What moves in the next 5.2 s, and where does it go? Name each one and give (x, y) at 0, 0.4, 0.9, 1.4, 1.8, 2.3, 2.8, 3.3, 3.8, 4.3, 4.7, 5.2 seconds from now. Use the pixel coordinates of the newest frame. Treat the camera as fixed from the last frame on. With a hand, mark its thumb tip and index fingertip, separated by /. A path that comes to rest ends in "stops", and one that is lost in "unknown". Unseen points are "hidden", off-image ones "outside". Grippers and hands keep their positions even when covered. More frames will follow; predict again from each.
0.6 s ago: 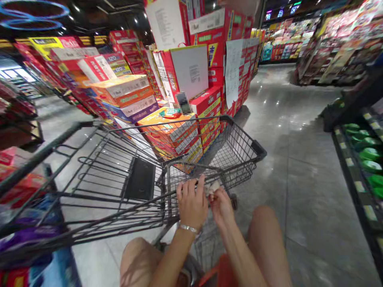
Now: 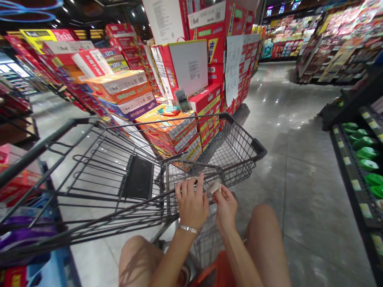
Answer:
small crumpled white wipe: (214, 187) (211, 189) (217, 193) (216, 188) (230, 191) (217, 185) (222, 190) (219, 186) (221, 193) (222, 186) stops
left hand: (203, 192)/(202, 175) (200, 199)/(203, 175) (200, 198)/(203, 175) (199, 198)/(202, 175) (201, 195)/(202, 175) stops
right hand: (214, 189)/(217, 186) (209, 191)/(212, 188) (219, 196)/(221, 194) (217, 191)/(221, 192) (230, 193)/(234, 192) (217, 187)/(220, 186) (222, 193)/(225, 189) (218, 193)/(215, 188) (223, 203)/(217, 200) (223, 187)/(225, 185) (218, 188)/(218, 185) (223, 190)/(219, 187)

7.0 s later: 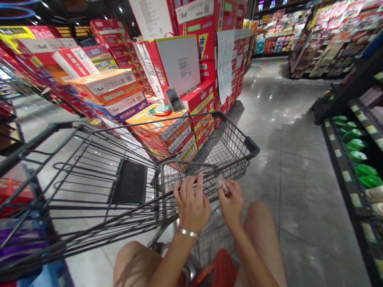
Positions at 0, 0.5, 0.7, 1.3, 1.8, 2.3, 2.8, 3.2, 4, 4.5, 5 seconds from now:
small crumpled white wipe: (221, 183) (214, 186) (215, 185) (229, 189) (221, 184) (220, 184) (224, 196) (222, 190) (220, 191) (228, 194) (225, 189)
left hand: (201, 193)/(201, 175) (204, 194)/(206, 173) (205, 194)/(206, 174) (205, 195)/(207, 174) (207, 196)/(207, 173) (202, 193)/(206, 174) (195, 201)/(202, 183) (200, 200)/(204, 181) (204, 198)/(207, 178) (205, 199)/(208, 180) (207, 201)/(208, 180)
right hand: (220, 187)/(220, 181) (215, 187)/(210, 182) (215, 188)/(212, 181) (227, 189)/(225, 186) (220, 184)/(216, 178) (221, 186)/(218, 182) (224, 199)/(220, 195) (224, 194)/(220, 188) (220, 191)/(216, 188) (228, 194)/(228, 193) (221, 191)/(220, 186)

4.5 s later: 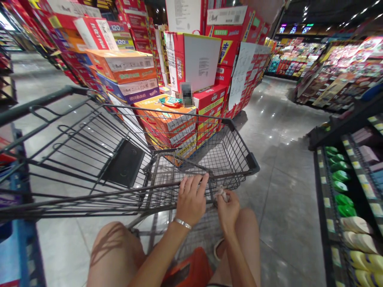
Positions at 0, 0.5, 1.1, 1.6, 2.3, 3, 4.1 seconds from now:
small crumpled white wipe: (221, 193) (219, 189) (218, 189) (219, 191) (218, 193) (221, 188) (232, 187)
right hand: (221, 193)/(221, 192) (215, 189)/(215, 185) (218, 187)/(223, 188) (217, 191)/(218, 190) (218, 196)/(215, 190) (220, 191)/(220, 190) (234, 190)/(238, 192)

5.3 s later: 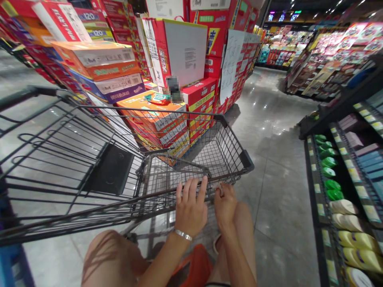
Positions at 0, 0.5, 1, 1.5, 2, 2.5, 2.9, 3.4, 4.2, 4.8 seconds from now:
small crumpled white wipe: (219, 188) (221, 188) (215, 189) (215, 191) (225, 191) (223, 188) (217, 190) (228, 188) (220, 180) (221, 179)
left hand: (201, 198)/(206, 178) (201, 199)/(206, 178) (201, 199)/(207, 178) (198, 199)/(206, 179) (198, 200)/(205, 179) (208, 199)/(213, 179) (207, 196)/(212, 176) (204, 190)/(209, 171) stops
right hand: (221, 188)/(217, 182) (223, 194)/(220, 188) (216, 193)/(213, 185) (218, 195)/(214, 187) (228, 197)/(224, 190) (220, 187)/(220, 184) (217, 191)/(215, 188) (226, 190)/(228, 185) (221, 182)/(218, 176) (221, 179)/(221, 175)

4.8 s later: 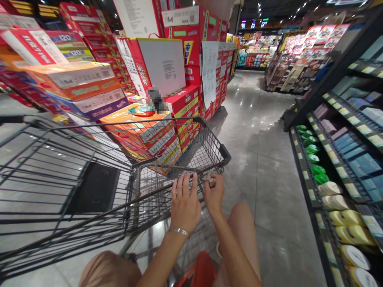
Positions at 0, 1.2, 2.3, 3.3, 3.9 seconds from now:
small crumpled white wipe: (210, 181) (222, 178) (224, 182) (218, 176) (226, 173)
left hand: (195, 197)/(196, 175) (195, 197)/(198, 175) (195, 197)/(198, 175) (204, 193)/(205, 171) (204, 191)/(205, 169)
right hand: (211, 181)/(210, 177) (219, 180)/(218, 174) (222, 183)/(223, 180) (217, 181)/(215, 178) (225, 176)/(225, 171)

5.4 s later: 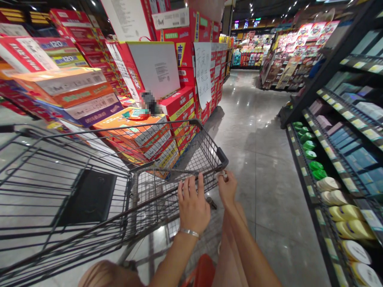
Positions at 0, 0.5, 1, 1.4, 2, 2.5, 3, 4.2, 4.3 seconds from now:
small crumpled white wipe: (223, 175) (222, 176) (224, 171) (223, 173) (213, 188) (194, 194) (194, 194) (142, 256) (128, 249)
left hand: (203, 198)/(201, 174) (202, 199)/(201, 175) (200, 202)/(199, 178) (204, 201)/(199, 177) (202, 203)/(202, 178) (119, 223)/(115, 208) (124, 218)/(122, 210) (120, 225)/(120, 211) (91, 242)/(90, 229)
right hand: (221, 174)/(219, 170) (221, 179)/(220, 173) (226, 174)/(222, 170) (225, 175)/(219, 173) (212, 187)/(209, 185) (197, 194)/(194, 190) (192, 195)/(191, 191) (136, 256)/(128, 254) (129, 258)/(122, 255)

